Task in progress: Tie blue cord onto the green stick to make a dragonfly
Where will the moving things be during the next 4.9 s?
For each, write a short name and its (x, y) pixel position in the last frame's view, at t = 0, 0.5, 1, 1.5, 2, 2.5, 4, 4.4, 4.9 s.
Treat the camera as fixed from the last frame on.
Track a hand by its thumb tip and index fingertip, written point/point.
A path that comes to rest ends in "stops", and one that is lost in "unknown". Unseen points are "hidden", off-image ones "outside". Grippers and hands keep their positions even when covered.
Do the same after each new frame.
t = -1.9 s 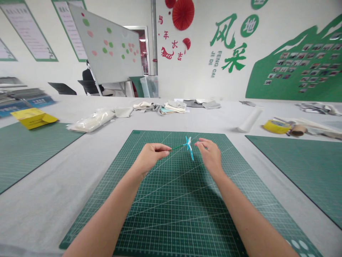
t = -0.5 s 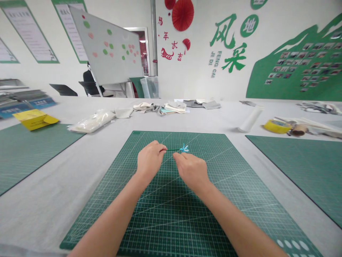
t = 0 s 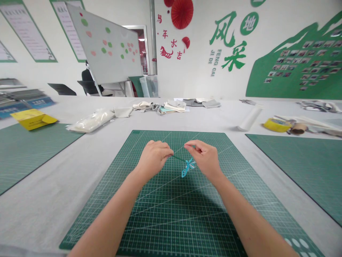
green stick with blue cord dragonfly: (188, 164) (201, 164) (184, 138) (184, 147) (192, 168) (199, 161) (192, 168) (198, 157) (185, 141)
left hand: (171, 154)/(173, 158) (176, 156)/(179, 159) (164, 145)/(166, 145) (165, 147)/(168, 148) (175, 156)/(177, 160) (175, 154)/(177, 156) (175, 156)/(178, 160) (174, 153)/(176, 155) (164, 146)/(166, 146)
right hand: (187, 146)/(185, 147) (183, 150)/(184, 152) (176, 159)/(175, 163) (177, 158)/(174, 161) (189, 145)/(187, 146) (184, 149)/(184, 152) (189, 146)/(186, 148) (186, 149)/(186, 151) (174, 163)/(170, 168)

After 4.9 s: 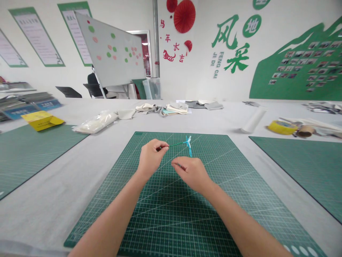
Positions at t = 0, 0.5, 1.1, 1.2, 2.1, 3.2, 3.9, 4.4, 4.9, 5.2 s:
green stick with blue cord dragonfly: (188, 143) (176, 152) (205, 173) (205, 170) (189, 151) (200, 153) (178, 132) (189, 139) (195, 146) (196, 146)
left hand: (166, 147)/(169, 148) (171, 151)/(174, 152) (180, 160)/(184, 163) (180, 160)/(183, 162) (170, 150)/(174, 151) (176, 154)/(181, 153) (164, 144)/(165, 141) (172, 149)/(174, 147) (177, 156)/(182, 152) (177, 154)/(182, 152)
right hand: (176, 164)/(172, 169) (182, 158)/(176, 158) (192, 147)/(191, 149) (191, 148)/(190, 149) (181, 159)/(175, 161) (184, 154)/(185, 153) (221, 141)/(218, 141) (182, 160)/(178, 144) (176, 157)/(173, 153) (178, 153)/(175, 152)

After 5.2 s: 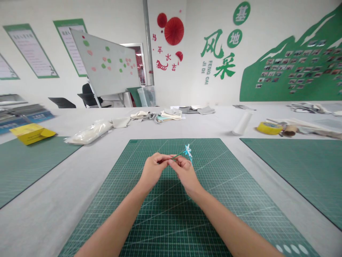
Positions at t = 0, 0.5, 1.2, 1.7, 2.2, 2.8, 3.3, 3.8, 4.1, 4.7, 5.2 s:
green stick with blue cord dragonfly: (186, 152) (184, 150) (188, 154) (186, 154) (184, 153) (184, 150) (188, 146) (188, 147) (187, 146) (182, 146) (178, 152)

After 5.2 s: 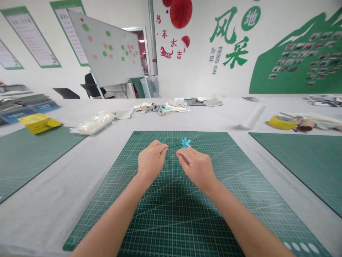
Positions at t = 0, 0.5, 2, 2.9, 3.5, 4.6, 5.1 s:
green stick with blue cord dragonfly: (184, 144) (192, 166) (182, 147) (203, 168) (181, 137) (200, 171) (199, 153)
left hand: (165, 148)/(169, 149) (172, 156)/(175, 159) (164, 148)/(167, 147) (176, 158)/(180, 161) (163, 145)/(165, 146) (175, 160)/(181, 163) (173, 153)/(179, 152)
right hand: (180, 155)/(177, 156) (188, 145)/(188, 148) (177, 161)/(174, 163) (187, 148)/(187, 150) (175, 162)/(173, 166) (192, 146)/(190, 147) (182, 156)/(183, 158)

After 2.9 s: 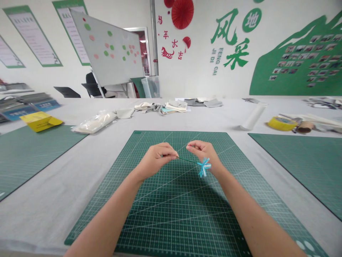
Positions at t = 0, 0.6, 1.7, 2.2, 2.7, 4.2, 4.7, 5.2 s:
green stick with blue cord dragonfly: (202, 166) (181, 136) (199, 169) (199, 151) (181, 133) (189, 140) (188, 140) (184, 144)
left hand: (176, 156)/(180, 159) (163, 144)/(165, 145) (175, 158)/(180, 162) (173, 152)/(179, 151) (166, 144)/(167, 141) (172, 150)/(174, 148) (171, 150)/(174, 148) (166, 148)/(170, 146)
right hand: (187, 147)/(187, 149) (175, 160)/(173, 165) (191, 145)/(190, 146) (182, 155)/(183, 156) (202, 143)/(203, 145) (176, 153)/(173, 155) (176, 155)/(171, 158) (179, 156)/(178, 159)

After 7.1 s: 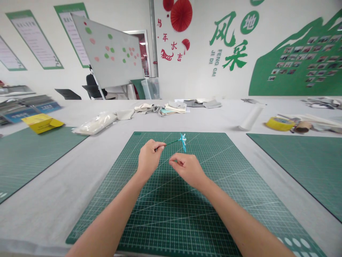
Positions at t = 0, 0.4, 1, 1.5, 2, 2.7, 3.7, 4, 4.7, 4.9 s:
green stick with blue cord dragonfly: (182, 140) (179, 154) (196, 154) (179, 134) (182, 145) (198, 165) (183, 147) (187, 159) (202, 173) (196, 154)
left hand: (162, 146)/(166, 145) (164, 149)/(170, 148) (173, 151)/(177, 152) (163, 145)/(165, 143) (164, 147)/(167, 146) (174, 155)/(178, 156) (166, 149)/(169, 149) (169, 151)/(173, 152) (178, 160)/(183, 163) (174, 153)/(176, 154)
right hand: (172, 162)/(170, 166) (181, 150)/(176, 152) (187, 146)/(186, 148) (174, 160)/(172, 164) (178, 156)/(173, 158) (188, 147)/(188, 148) (180, 153)/(175, 155) (189, 145)/(185, 147) (186, 147)/(186, 148) (180, 153)/(180, 154)

